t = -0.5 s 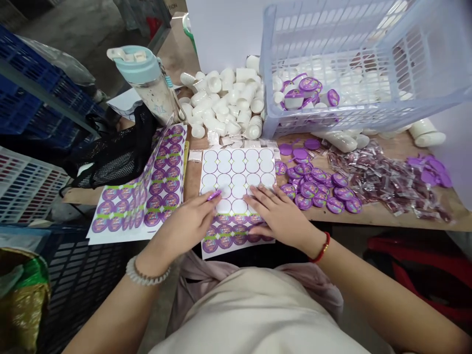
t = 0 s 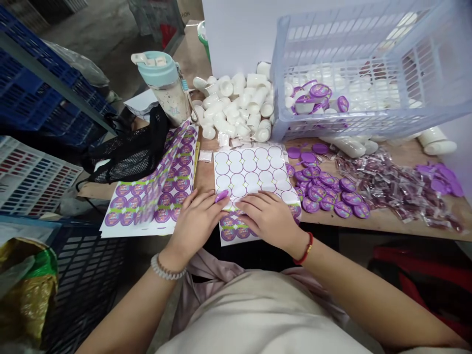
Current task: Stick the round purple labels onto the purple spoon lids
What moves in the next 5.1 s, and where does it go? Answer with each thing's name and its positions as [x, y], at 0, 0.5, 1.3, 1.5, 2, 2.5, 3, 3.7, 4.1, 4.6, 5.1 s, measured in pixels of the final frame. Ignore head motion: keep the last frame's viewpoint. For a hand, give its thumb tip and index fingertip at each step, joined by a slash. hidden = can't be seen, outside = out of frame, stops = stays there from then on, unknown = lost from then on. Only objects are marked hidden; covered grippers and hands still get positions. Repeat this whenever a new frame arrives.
purple spoon lid: [222, 197] [221, 199] [218, 197] [218, 198] [220, 201] [214, 198] [255, 194] [271, 193] [282, 198] [281, 201] [276, 199]
round purple label: hidden hidden hidden hidden [225, 214] [262, 201] [273, 214] [300, 191] [282, 199] [282, 202] [277, 201]
left hand: [224, 212]/[230, 199] [223, 217]/[230, 203] [218, 208]/[223, 208] [219, 208]/[224, 209] [227, 217]/[230, 208] [228, 220]/[223, 198] [263, 212]/[266, 211] [279, 201]/[272, 181] [289, 211]/[281, 183] [288, 212]/[283, 185] [286, 204]/[281, 187]
right hand: [241, 215]/[237, 206] [237, 212]/[236, 208] [226, 205]/[225, 208] [227, 205]/[227, 211] [232, 207]/[230, 215] [266, 198]/[268, 202] [277, 217]/[281, 184] [307, 192]/[306, 196] [289, 197]/[288, 201] [285, 198]/[285, 205] [282, 202]/[278, 205]

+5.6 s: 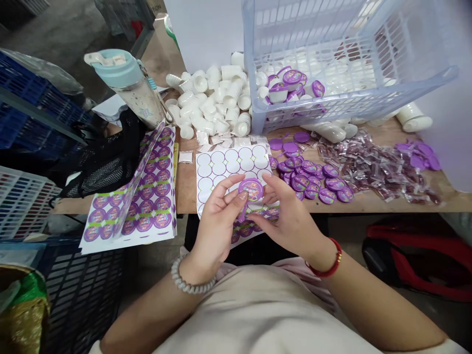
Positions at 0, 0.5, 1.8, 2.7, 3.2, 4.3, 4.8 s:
purple spoon lid: [250, 191] [253, 204] hidden hidden hidden hidden hidden
round purple label: [251, 191] [253, 204] hidden hidden hidden hidden hidden
round purple label: hidden hidden hidden hidden [215, 207] [241, 209] [285, 185]
left hand: [254, 190]/[244, 176] [249, 198]/[241, 197] [228, 215]/[228, 191] [217, 208]/[221, 207] [215, 209]/[220, 204] [229, 230]/[224, 199] [264, 167]/[265, 161]
right hand: [252, 214]/[261, 176] [250, 215]/[260, 182] [232, 215]/[229, 203] [224, 206]/[224, 209] [223, 207]/[223, 213] [249, 214]/[248, 217] [295, 197]/[293, 180]

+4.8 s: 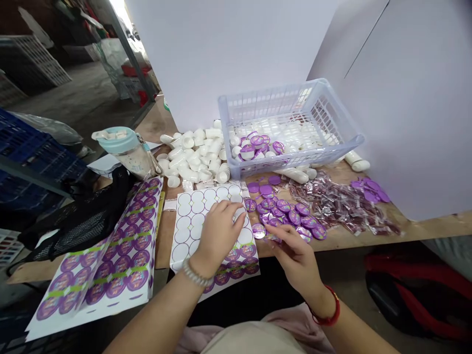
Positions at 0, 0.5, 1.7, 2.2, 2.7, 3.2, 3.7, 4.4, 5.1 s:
purple spoon lid: [265, 190] [269, 184] [267, 227] [263, 229] [257, 234] [260, 238] [265, 244] [254, 238] hidden
round purple label: [260, 231] [301, 233] [268, 230] [262, 232] [256, 235] [259, 239] [265, 245] [254, 239] hidden
left hand: [242, 213]/[243, 207] [261, 196]/[260, 200] [271, 241]/[264, 216] [267, 243]/[260, 217] [260, 234]/[248, 225] [263, 245]/[251, 220] [262, 243]/[257, 241] [257, 236]/[258, 234] [226, 268]/[228, 227]
right hand: [269, 242]/[265, 227] [309, 239]/[309, 238] [272, 225]/[267, 224] [264, 225]/[259, 226] [277, 235]/[271, 202] [262, 262]/[265, 217] [258, 261]/[263, 221] [256, 246]/[259, 235] [228, 258]/[226, 244]

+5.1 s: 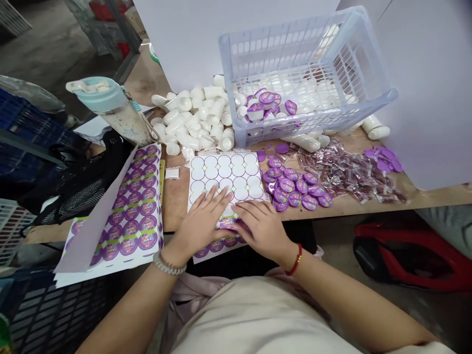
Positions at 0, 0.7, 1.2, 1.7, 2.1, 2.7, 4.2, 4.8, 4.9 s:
purple spoon lid: [260, 156] [260, 156] [260, 156] [260, 156] [260, 156] [260, 155] [268, 197] [258, 204] [257, 205]
round purple label: hidden hidden [224, 229] [230, 241] [271, 209] [292, 207] [268, 198] [259, 206] [258, 207]
left hand: [231, 233]/[233, 195] [221, 225]/[224, 221] [218, 228]/[225, 223] [219, 239]/[221, 211] [242, 196]/[244, 185] [266, 160]/[259, 156] [286, 215]/[283, 179] [274, 221]/[278, 182] [273, 222]/[278, 182]
right hand: [234, 223]/[232, 211] [225, 226]/[225, 224] [230, 228]/[226, 233] [241, 242]/[234, 247] [281, 212]/[274, 210] [302, 213]/[303, 206] [273, 194]/[285, 176] [268, 206]/[267, 190] [268, 206]/[266, 191]

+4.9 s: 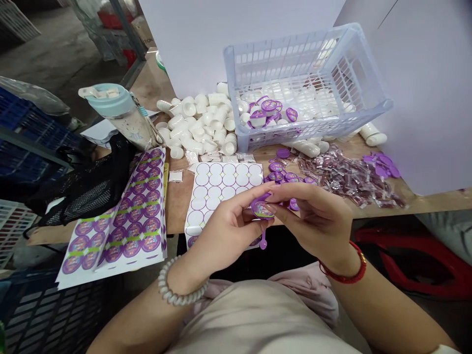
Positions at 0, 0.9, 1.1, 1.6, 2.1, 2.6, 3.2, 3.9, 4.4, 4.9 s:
purple spoon lid: [262, 207] [263, 204] [274, 209] [265, 206] [263, 203] [289, 187] hidden hidden hidden hidden
round purple label: [263, 209] [263, 204] [274, 209] [265, 206] [263, 203] [289, 187] hidden hidden hidden hidden
round purple label: hidden hidden hidden hidden hidden hidden hidden [240, 228] [284, 211] [283, 160]
left hand: [277, 224]/[281, 185] [274, 204]/[269, 184] [278, 208]/[280, 200] [264, 200]/[271, 197] [261, 194]/[265, 194] [239, 233]/[245, 208] [238, 226]/[246, 213] [239, 226]/[246, 214] [234, 216]/[241, 204] [237, 211]/[242, 199]
right hand: [272, 208]/[271, 194] [263, 227]/[298, 180] [264, 218]/[277, 185] [262, 214]/[273, 195] [263, 207]/[268, 202] [285, 190]/[286, 178] [244, 223]/[242, 223] [246, 226]/[243, 230] [291, 214]/[291, 218] [286, 162]/[300, 138]

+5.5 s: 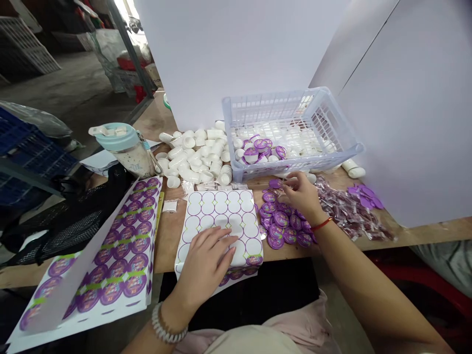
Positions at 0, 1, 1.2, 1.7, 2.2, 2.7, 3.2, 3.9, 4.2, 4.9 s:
purple spoon lid: [276, 183] [246, 221] [240, 220] [241, 222] [241, 223] [246, 226] [251, 235] [253, 237] [252, 239] [248, 238]
round purple label: [280, 190] [258, 230] [253, 228] [254, 232] [271, 222] [260, 228] [254, 215] [255, 247] [254, 246] [252, 250]
left hand: [230, 247]/[238, 239] [252, 226]/[244, 205] [243, 223]/[239, 205] [252, 237]/[253, 238] [247, 233]/[245, 215] [251, 238]/[242, 215] [254, 249]/[250, 231] [259, 256]/[253, 223] [257, 255]/[253, 223] [256, 252]/[250, 227]
right hand: [283, 186]/[285, 179] [261, 232]/[259, 223] [265, 229]/[256, 229] [256, 243]/[265, 201] [275, 224]/[280, 219] [260, 231]/[266, 219] [256, 230]/[262, 214] [261, 242]/[256, 248] [261, 240]/[257, 249] [256, 241]/[249, 247]

